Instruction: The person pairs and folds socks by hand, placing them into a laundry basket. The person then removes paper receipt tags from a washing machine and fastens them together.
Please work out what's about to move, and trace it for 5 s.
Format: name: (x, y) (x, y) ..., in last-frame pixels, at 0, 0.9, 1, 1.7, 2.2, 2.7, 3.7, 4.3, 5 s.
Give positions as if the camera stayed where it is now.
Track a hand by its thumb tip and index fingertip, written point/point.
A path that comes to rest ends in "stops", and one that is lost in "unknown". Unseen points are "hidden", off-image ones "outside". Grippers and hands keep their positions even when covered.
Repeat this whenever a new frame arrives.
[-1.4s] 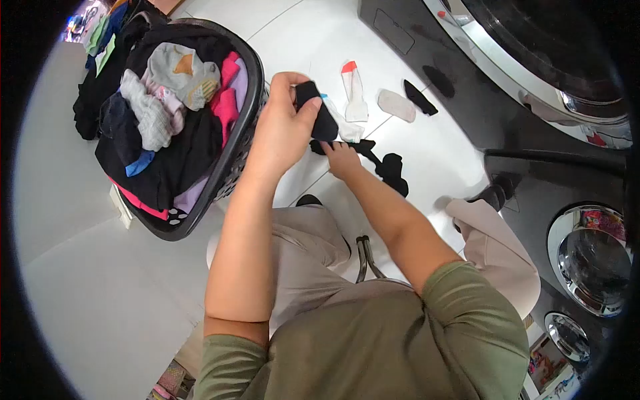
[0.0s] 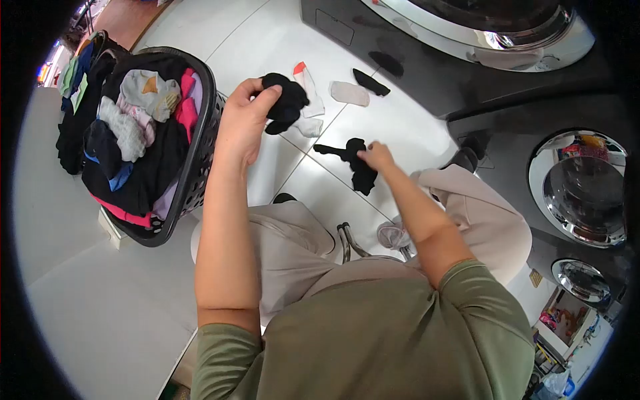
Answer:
short black sock: (284, 95) (327, 106) (327, 106) (337, 115) (345, 121) hidden hidden (340, 140) (266, 136)
black sock: (283, 108) (318, 121) (317, 123) (340, 135) (350, 149) (393, 136) (353, 131) (27, 217) hidden
black sock: (358, 154) (376, 76) (366, 76) (363, 109) (458, 160) (401, 107) (362, 113) (101, 91) hidden
left hand: (278, 87)/(277, 88) (306, 98)/(312, 98) (303, 100)/(313, 100) (337, 109)/(339, 101) (343, 111)/(347, 105) (368, 130)/(373, 128) (344, 115)/(348, 122) (324, 124)/(322, 125) (246, 133)/(257, 115)
right hand: (360, 152)/(368, 151) (385, 108)/(382, 55) (379, 119)/(371, 60) (381, 146)/(371, 113) (466, 124)/(454, 96) (426, 83)/(430, 81) (383, 116)/(378, 105) (140, 127)/(91, 77) (350, 120)/(355, 118)

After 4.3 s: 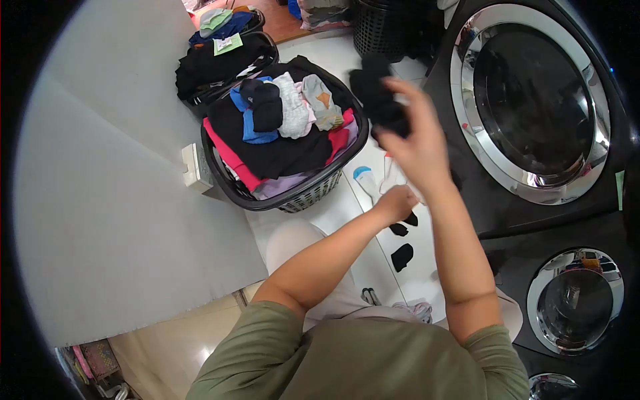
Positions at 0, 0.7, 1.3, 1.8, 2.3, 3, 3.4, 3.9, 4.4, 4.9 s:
short black sock: (410, 218) (374, 186) (403, 170) (418, 217) (421, 217) (433, 220) (433, 223) (423, 199) (438, 208) (436, 214)
black sock: (402, 257) (402, 257) (430, 199) (435, 210) (430, 211) (461, 208) (443, 209) (456, 199) (452, 205) (437, 209)
left hand: (420, 199)/(415, 199) (369, 177)/(379, 171) (420, 190)/(409, 177) (431, 196)/(426, 202) (432, 193)/(427, 203) (441, 202)/(439, 202) (440, 201)/(443, 192) (423, 191)/(421, 189) (437, 188)/(441, 187) (435, 192)/(439, 192)
right hand: (385, 132)/(393, 85) (416, 209)/(419, 209) (443, 204)/(436, 197) (456, 211)/(457, 206) (453, 213)/(458, 206) (491, 204)/(486, 197) (450, 212)/(449, 209) (476, 205)/(469, 197) (478, 205)/(473, 198) (449, 209)/(440, 209)

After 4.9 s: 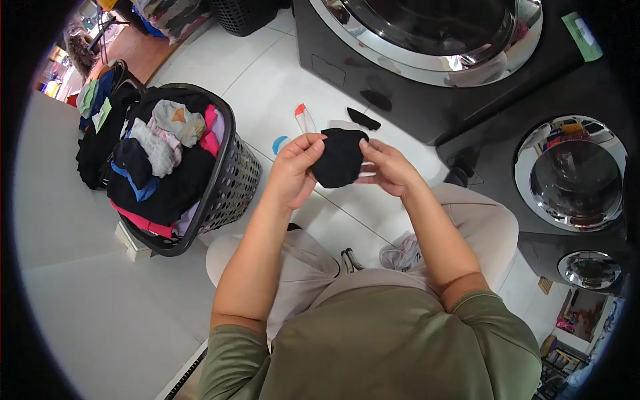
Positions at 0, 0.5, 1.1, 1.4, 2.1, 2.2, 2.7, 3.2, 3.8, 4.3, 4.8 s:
short black sock: (335, 165) (316, 175) (288, 141) (308, 135) (314, 136) (327, 146) (334, 168) (350, 158) (352, 156) (333, 166) hidden
black sock: (341, 155) (316, 178) (356, 140) (313, 137) (315, 137) (328, 148) (336, 170) (352, 161) (355, 158) (352, 169) (402, 150)
black sock: (363, 119) (363, 119) (363, 119) (363, 119) (359, 106) (361, 121) (370, 147) (390, 138) (435, 127) (353, 216) (341, 160)
left hand: (319, 141)/(326, 139) (320, 156)/(321, 160) (307, 145)/(299, 150) (298, 128)/(307, 135) (306, 126)/(312, 138) (315, 131)/(327, 139) (318, 149)/(327, 140) (338, 142)/(347, 140) (327, 140)/(349, 134) (304, 147)/(333, 140) (330, 144)/(330, 146)
right hand: (359, 146)/(353, 148) (337, 160)/(330, 162) (348, 141)/(352, 137) (350, 111)/(347, 110) (396, 112)/(388, 101) (412, 127)/(403, 114) (421, 161)/(423, 147) (448, 129)/(445, 114) (458, 119)/(462, 104) (380, 172)/(373, 172) (418, 147)/(412, 136)

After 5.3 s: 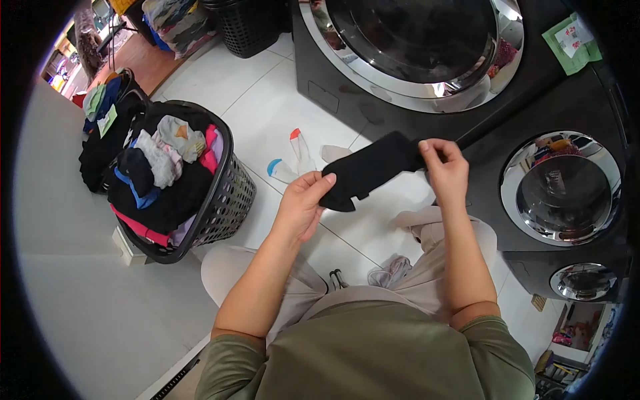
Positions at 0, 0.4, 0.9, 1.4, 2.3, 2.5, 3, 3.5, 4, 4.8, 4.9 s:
short black sock: hidden hidden hidden (312, 193) (261, 161) (271, 164) (339, 190) (385, 200) (333, 185) (354, 181) (356, 185)
black sock: (370, 168) (344, 196) (355, 194) (320, 165) hidden hidden hidden hidden hidden hidden hidden
thin black sock: (330, 201) (330, 201) (330, 201) (330, 201) (321, 206) (316, 182) (401, 167) (400, 174) (381, 152) (372, 184) (377, 186)
black sock: (340, 200) (343, 201) (356, 197) (323, 166) hidden hidden hidden hidden hidden hidden hidden
left hand: (330, 176)/(334, 183) (338, 176)/(342, 184) (349, 192)/(346, 188) (307, 171)/(316, 170) (255, 171)/(260, 165) (286, 169)/(277, 157) (330, 170)/(329, 182) (372, 186)/(371, 186) (341, 176)/(332, 173) (360, 187)/(356, 175) (366, 193)/(359, 179)
right hand: (422, 145)/(425, 147) (354, 205)/(354, 191) (375, 180)/(377, 181) (316, 182)/(322, 158) (331, 212)/(333, 204) (319, 194)/(317, 188) (416, 167)/(415, 157) (411, 153)/(403, 148) (414, 140)/(411, 137) (367, 192)/(365, 185) (372, 198)/(369, 191)

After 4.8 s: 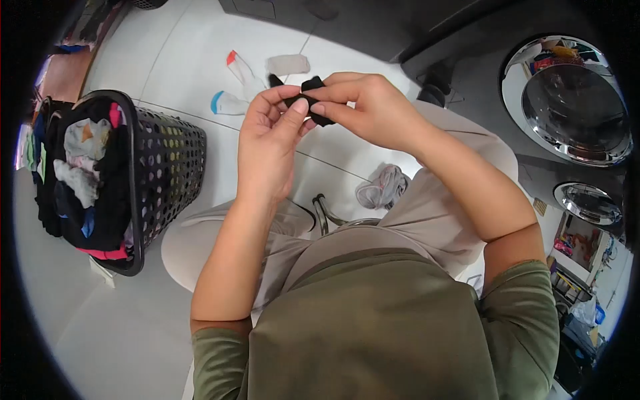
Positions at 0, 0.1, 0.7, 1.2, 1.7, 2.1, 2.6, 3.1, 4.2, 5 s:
short black sock: (293, 98) (298, 103) (328, 83) (335, 120) hidden hidden hidden hidden hidden hidden
thin black sock: (317, 100) (325, 102) (358, 97) (337, 113) hidden hidden hidden hidden hidden hidden
crumpled gray and pink cloth: (382, 187) (382, 187) (382, 187) (382, 187) (382, 187) (373, 196) (386, 143) (425, 247) (449, 229) (455, 228)
left hand: (303, 105)/(295, 89) (315, 113)/(300, 93) (316, 102)/(302, 70) (317, 94)/(312, 76) (92, 208)/(53, 192) (105, 189)/(93, 174) (377, 157)/(377, 115) (391, 257)/(407, 235) (139, 211)/(141, 202) (231, 143)/(226, 130)
right hand: (317, 111)/(313, 100) (328, 117)/(320, 108) (363, 90)/(369, 96) (335, 111)/(325, 117) (358, 100)/(351, 96) (380, 189)/(377, 177) (410, 123)/(399, 113) (446, 218)/(435, 190) (448, 226)/(461, 208) unknown

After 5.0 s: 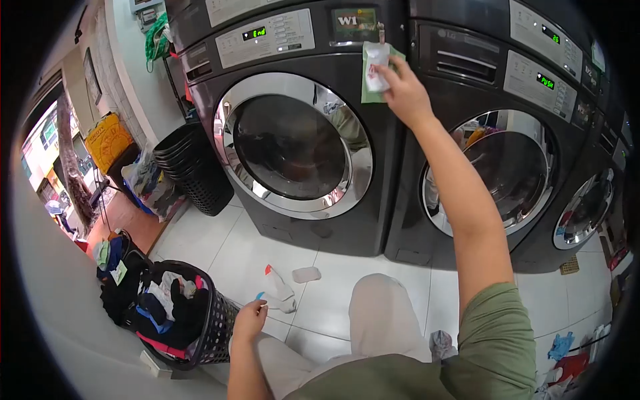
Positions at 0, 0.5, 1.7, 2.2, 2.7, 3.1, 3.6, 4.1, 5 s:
right hand: (387, 85)/(379, 68) (405, 56)/(404, 56) (391, 39)/(393, 35) (390, 40)/(393, 37) (384, 42)/(388, 37) (387, 44)/(385, 39) (385, 42)/(385, 38) (385, 44)/(384, 38) outside

